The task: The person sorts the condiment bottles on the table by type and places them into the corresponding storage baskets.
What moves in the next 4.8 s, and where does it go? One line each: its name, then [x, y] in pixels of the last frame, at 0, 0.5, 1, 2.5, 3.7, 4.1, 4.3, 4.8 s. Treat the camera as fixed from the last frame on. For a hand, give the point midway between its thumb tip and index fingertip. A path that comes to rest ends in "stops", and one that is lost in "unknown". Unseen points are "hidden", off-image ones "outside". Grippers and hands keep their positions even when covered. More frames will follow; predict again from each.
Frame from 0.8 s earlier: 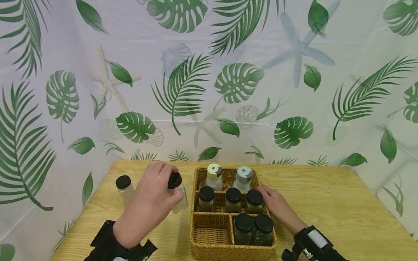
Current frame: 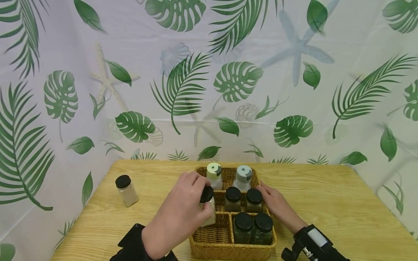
black-lidded jar of white seasoning: [207, 207] [218, 216] [223, 226] [225, 229] [221, 228] stops
left hand: [215, 189] [225, 199] [230, 209] [233, 217] [194, 180] [174, 174] [163, 172] [148, 172]

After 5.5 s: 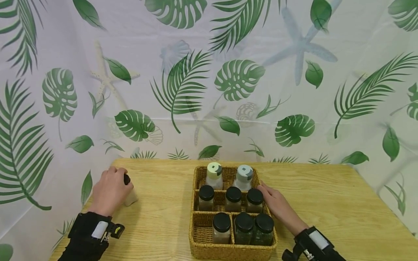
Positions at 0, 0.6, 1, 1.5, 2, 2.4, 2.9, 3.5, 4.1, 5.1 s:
black-lidded jar of beige seasoning: [129, 191] [129, 190] [133, 189] [140, 184] [152, 187] [161, 190] [178, 195] [196, 206] [204, 212] [206, 226]
left hand: [141, 174] [141, 175] [146, 173] [154, 168] [165, 170] [174, 172] [190, 177] [206, 191] [213, 196] [217, 211]

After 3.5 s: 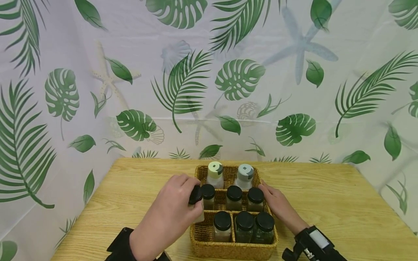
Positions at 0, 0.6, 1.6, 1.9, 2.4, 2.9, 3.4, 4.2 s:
black-lidded jar of beige seasoning: [197, 204] [204, 211] [207, 225] [207, 226] [207, 226] [204, 226] [204, 226] [205, 217]
left hand: [207, 190] [214, 195] [217, 210] [217, 212] [217, 211] [213, 194] [203, 187] [205, 185]

